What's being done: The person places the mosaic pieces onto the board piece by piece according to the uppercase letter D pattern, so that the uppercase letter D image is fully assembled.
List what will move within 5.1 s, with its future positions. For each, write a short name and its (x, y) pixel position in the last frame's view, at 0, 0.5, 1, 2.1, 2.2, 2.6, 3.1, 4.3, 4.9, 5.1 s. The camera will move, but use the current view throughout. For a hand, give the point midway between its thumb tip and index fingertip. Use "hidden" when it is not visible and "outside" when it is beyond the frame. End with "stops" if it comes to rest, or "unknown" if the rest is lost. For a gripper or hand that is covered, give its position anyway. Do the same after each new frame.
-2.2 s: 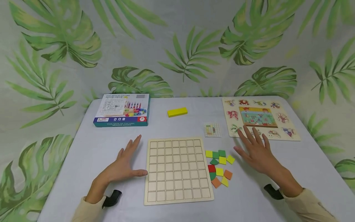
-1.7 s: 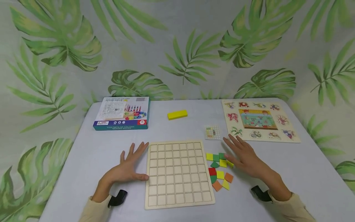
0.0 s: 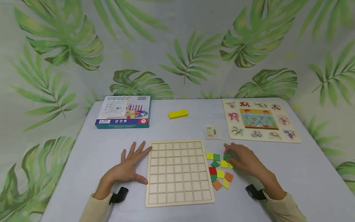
green square mosaic tile: (227, 157) (226, 156) (220, 153) (196, 149) (194, 148) (182, 146) (166, 143) (162, 154) stops
right hand: (228, 158) (225, 154) (222, 153) (199, 148) (196, 147) (185, 144) (169, 142) (165, 150) (168, 149) (173, 149)

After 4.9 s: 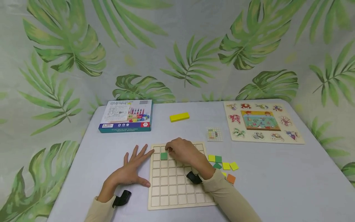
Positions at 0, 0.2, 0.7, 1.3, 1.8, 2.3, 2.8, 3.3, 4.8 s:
right hand: (170, 151) (175, 151) (187, 152) (203, 154) (210, 155) (214, 158) (216, 158) (216, 159) (215, 155)

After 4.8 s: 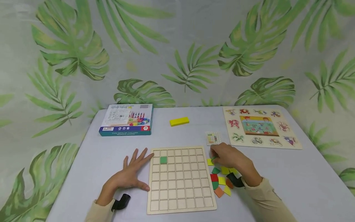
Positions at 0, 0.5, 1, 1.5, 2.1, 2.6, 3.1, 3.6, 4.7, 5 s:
green square mosaic tile: (214, 160) (205, 157) (193, 156) (182, 155) (172, 158) stops
right hand: (214, 159) (205, 156) (194, 154) (184, 153) (174, 154) (173, 156) (174, 155) (174, 156) (189, 157) (197, 157)

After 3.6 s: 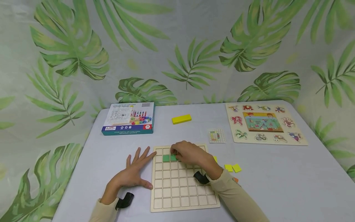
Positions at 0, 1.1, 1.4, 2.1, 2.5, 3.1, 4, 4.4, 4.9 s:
right hand: (176, 155) (192, 155) (199, 155) (210, 159) (214, 159) (215, 160) (215, 161) (214, 162) (213, 159)

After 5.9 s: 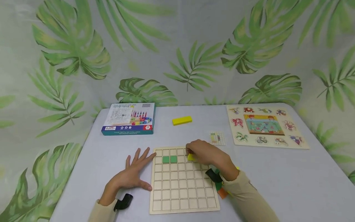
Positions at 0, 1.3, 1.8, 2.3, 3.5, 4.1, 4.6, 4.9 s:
yellow square mosaic tile: (191, 158) (181, 159) (181, 156) stops
right hand: (192, 156) (184, 159) (183, 155) (184, 153) (219, 169) (229, 170) (229, 169) (228, 167)

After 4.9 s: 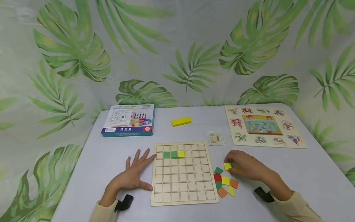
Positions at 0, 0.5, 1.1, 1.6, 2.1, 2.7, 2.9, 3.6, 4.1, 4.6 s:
yellow square mosaic tile: (227, 166) (220, 163) (209, 160) (200, 159) (189, 160) (172, 157) (168, 160) stops
right hand: (227, 167) (221, 163) (210, 161) (201, 160) (189, 160) (174, 158) (169, 160) stops

